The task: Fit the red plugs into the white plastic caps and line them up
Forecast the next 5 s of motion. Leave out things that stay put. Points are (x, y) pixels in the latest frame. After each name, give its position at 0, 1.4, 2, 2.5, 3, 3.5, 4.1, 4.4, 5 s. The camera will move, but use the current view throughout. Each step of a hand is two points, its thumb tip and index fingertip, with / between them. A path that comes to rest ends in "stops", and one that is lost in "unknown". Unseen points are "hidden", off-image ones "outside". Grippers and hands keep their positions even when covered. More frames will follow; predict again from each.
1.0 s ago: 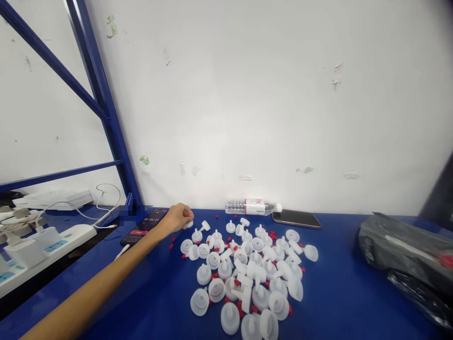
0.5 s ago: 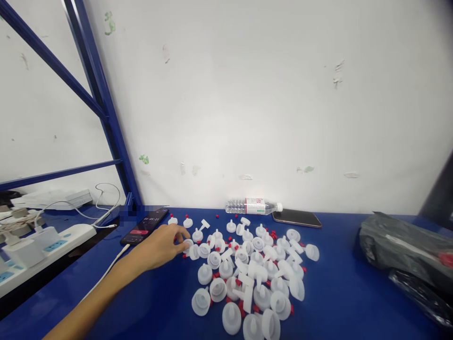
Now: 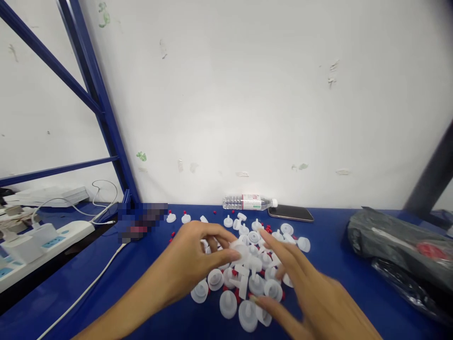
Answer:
white plastic cap: (239, 251) (258, 238) (256, 243) (232, 212) (199, 213) (198, 219) stops
white plastic cap: (195, 231) (195, 231) (195, 231) (195, 231) (195, 231) (195, 231) (195, 231) (195, 231) (242, 234)
left hand: (240, 251)/(237, 249) (230, 217)/(228, 220) (250, 238)/(249, 235) (227, 210)/(222, 210) (200, 209)/(196, 205) (204, 214)/(200, 210) (203, 209)/(200, 204) (206, 215)/(201, 212) (243, 230)/(238, 225)

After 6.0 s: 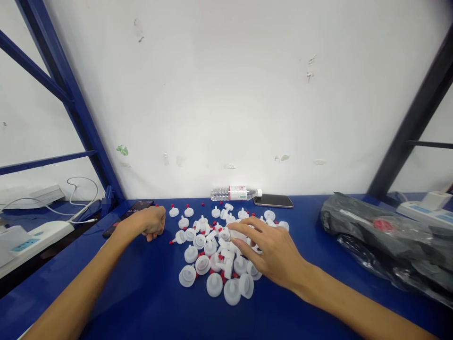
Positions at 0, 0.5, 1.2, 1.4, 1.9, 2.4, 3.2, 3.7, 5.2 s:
white plastic cap: (239, 232) (236, 231) (237, 232) (237, 232) (239, 232) (179, 202) (164, 223) (161, 226) hidden
small red plug: (186, 224) (217, 213) (228, 220) (229, 221) hidden hidden hidden hidden hidden
left hand: (174, 227)/(172, 222) (218, 214)/(218, 217) (231, 221)/(232, 220) (230, 220)/(231, 221) (236, 226)/(236, 226) (184, 196)/(183, 195) (170, 223)/(166, 219) (167, 214)/(163, 206) (177, 227)/(173, 223)
right hand: (236, 238)/(229, 228) (235, 239)/(232, 228) (235, 239)/(237, 230) (235, 239)/(237, 229) (234, 238)/(237, 230) (243, 235)/(236, 224) (243, 237)/(234, 236) (243, 239)/(234, 238) (234, 245)/(231, 233)

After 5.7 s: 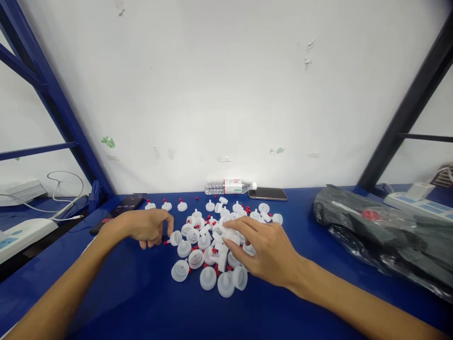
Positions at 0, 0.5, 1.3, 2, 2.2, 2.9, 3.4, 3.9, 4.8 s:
white plastic cap: (176, 238) (176, 234) (178, 231) (160, 242) stops
left hand: (172, 241)/(170, 238) (174, 244)/(170, 242) (179, 239)/(172, 241) (188, 219)/(182, 220) (194, 218)/(191, 214) (194, 218)/(189, 216) (191, 216)/(186, 215) (186, 233)/(180, 231) (190, 230)/(183, 231)

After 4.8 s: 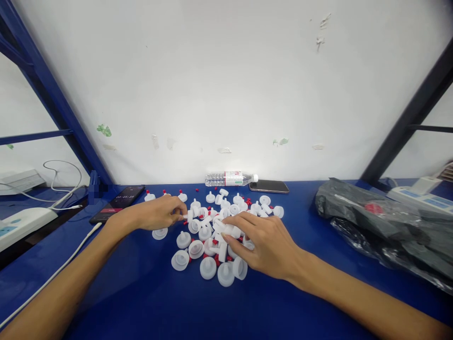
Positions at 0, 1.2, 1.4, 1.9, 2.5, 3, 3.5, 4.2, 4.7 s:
white plastic cap: (231, 230) (231, 230) (231, 231) (231, 230) (230, 227) (229, 221) (215, 200) (173, 210) (173, 210)
left hand: (190, 221)/(182, 222) (190, 222)/(182, 221) (191, 223)/(182, 223) (192, 219)/(183, 221) (220, 214)/(219, 216) (224, 216)/(223, 217) (208, 195)/(205, 198) (177, 207)/(173, 203) (186, 200)/(180, 197)
right hand: (227, 235)/(224, 224) (227, 236)/(224, 225) (227, 236)/(224, 224) (226, 236)/(223, 225) (227, 234)/(222, 214) (228, 228)/(228, 213) (232, 224)/(229, 201) (235, 225)/(227, 213) (235, 226)/(226, 218)

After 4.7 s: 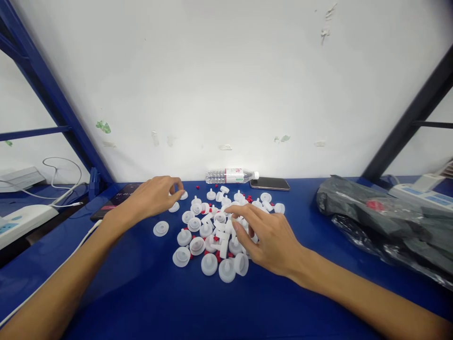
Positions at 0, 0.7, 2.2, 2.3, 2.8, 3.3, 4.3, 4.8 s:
white plastic cap: (188, 217) (219, 205) (229, 220) (231, 219) (232, 217) (237, 215) (182, 209) (183, 209)
small red plug: hidden hidden (208, 203) (217, 209) (221, 214) hidden hidden hidden
left hand: (187, 197)/(181, 195) (215, 207)/(211, 208) (211, 205)/(212, 204) (219, 209)/(221, 209) (224, 215)/(228, 216) (230, 214)/(230, 216) (186, 209)/(182, 204) (185, 211)/(181, 204)
right hand: (236, 223)/(227, 215) (230, 227)/(225, 199) (228, 228)/(227, 212) (228, 227)/(229, 210) (230, 224)/(231, 208) (231, 224)/(236, 209) (236, 220)/(230, 202) (238, 218)/(230, 206)

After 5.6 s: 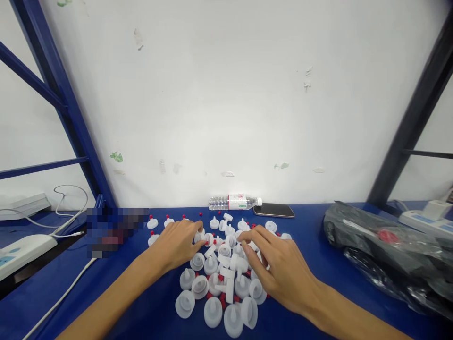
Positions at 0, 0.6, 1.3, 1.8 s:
white plastic cap: (200, 237) (226, 233) (249, 246) (248, 250)
left hand: (205, 240)/(198, 233) (230, 233)/(225, 229) (210, 230)/(209, 237) (209, 246)/(204, 242)
right hand: (247, 245)/(239, 246) (241, 248)/(237, 233) (245, 254)/(239, 237) (246, 256)/(237, 240)

